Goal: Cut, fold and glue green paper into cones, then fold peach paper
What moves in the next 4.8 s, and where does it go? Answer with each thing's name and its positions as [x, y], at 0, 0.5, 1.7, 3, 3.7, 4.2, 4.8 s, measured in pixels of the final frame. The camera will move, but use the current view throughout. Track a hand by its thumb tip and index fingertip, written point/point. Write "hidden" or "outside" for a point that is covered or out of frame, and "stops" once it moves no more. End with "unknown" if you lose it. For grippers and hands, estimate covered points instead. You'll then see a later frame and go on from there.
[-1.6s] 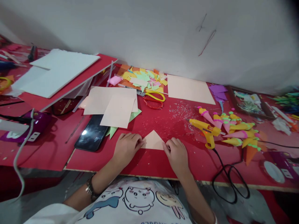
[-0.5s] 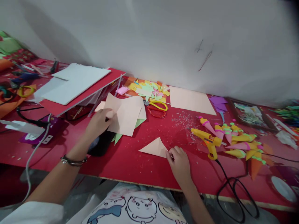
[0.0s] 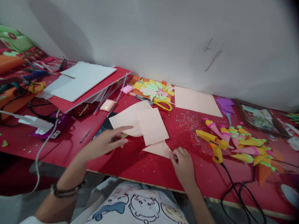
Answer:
large peach paper sheet: [131, 118] [126, 117] [126, 117] [126, 117] [126, 117] [126, 117] [125, 114]
left hand: [125, 138]/[129, 126] [100, 140]/[98, 123] [111, 138]/[104, 121] [114, 128]/[110, 111] [96, 140]/[92, 122] [96, 140]/[92, 122] [105, 113]/[108, 111]

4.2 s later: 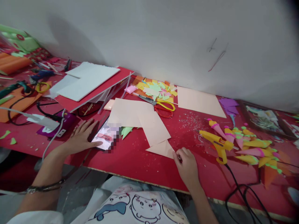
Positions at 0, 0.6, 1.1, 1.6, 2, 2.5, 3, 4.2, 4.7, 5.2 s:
large peach paper sheet: [129, 113] [130, 113] [131, 113] [135, 107] [146, 120] [144, 124] stops
small peach paper rectangle: [156, 128] [156, 128] [156, 128] [159, 125] [174, 118] stops
left hand: [100, 139]/[96, 122] [109, 112]/[112, 110] [118, 111]/[121, 108] [130, 109]/[131, 102] [145, 141]/[145, 128] [118, 146]/[125, 142] [101, 147]/[109, 139] [105, 121]/[110, 116] [98, 121]/[106, 121] [101, 120]/[107, 120]

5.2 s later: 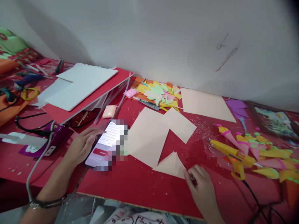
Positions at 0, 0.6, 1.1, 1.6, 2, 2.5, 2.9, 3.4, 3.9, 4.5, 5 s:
folded peach paper triangle: [172, 166] [172, 166] [172, 166] [172, 165] [172, 165] [172, 165] [172, 165] [172, 166] [178, 167] [175, 181] [171, 173]
left hand: [97, 134]/[105, 132] [99, 135]/[107, 130] [97, 134]/[106, 133] [96, 133]/[106, 129] [99, 133]/[107, 128] [111, 142]/[105, 121] [112, 144]/[103, 121] [111, 139]/[102, 121] [165, 198]/[168, 165] [170, 189]/[177, 185] [162, 184]/[169, 181]

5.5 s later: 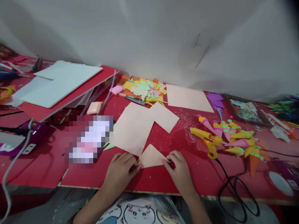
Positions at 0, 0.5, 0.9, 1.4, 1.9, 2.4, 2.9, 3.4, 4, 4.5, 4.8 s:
left hand: [139, 163]/[134, 168] [139, 162]/[132, 169] [134, 163]/[145, 158] [135, 172]/[153, 168] [145, 165]/[153, 153] [143, 164]/[146, 147] [139, 162]/[139, 163] [137, 159]/[133, 164] [132, 163]/[137, 160] [153, 192]/[159, 165] [143, 189]/[150, 165]

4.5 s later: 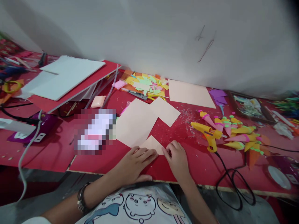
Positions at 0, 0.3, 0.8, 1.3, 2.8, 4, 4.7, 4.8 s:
folded peach paper triangle: [152, 146] [152, 146] [150, 147] [151, 146] [152, 146] [162, 142] [150, 142] [149, 143]
left hand: [153, 179]/[159, 156] [144, 176]/[151, 155] [127, 173]/[136, 155] [127, 172]/[137, 155] [145, 158]/[145, 148] [152, 148]/[159, 143] [149, 126]/[145, 128] [150, 127]/[145, 129]
right hand: [164, 147]/[167, 154] [164, 147]/[168, 154] [164, 148]/[167, 152] [144, 166]/[139, 155] [159, 153]/[155, 146] [169, 138]/[167, 126] [157, 134]/[153, 132] [157, 134]/[153, 134]

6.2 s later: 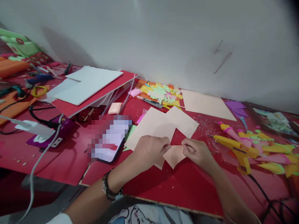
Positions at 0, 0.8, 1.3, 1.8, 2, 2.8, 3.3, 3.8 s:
folded peach paper triangle: [174, 155] [171, 148] [175, 159] [171, 166] [169, 172] [182, 169] [182, 174] [171, 152]
left hand: [169, 145]/[163, 147] [121, 139]/[125, 128] [165, 142]/[173, 137] [166, 154]/[165, 160] [169, 153]/[167, 160] [169, 157]/[168, 158] [176, 162]/[170, 168] [157, 148]/[153, 153]
right hand: [184, 147]/[184, 150] [187, 144]/[185, 147] [187, 149]/[187, 153] [179, 155]/[179, 158] [178, 154]/[178, 159] [193, 160]/[192, 166] [186, 163]/[184, 171] [208, 151]/[206, 156]

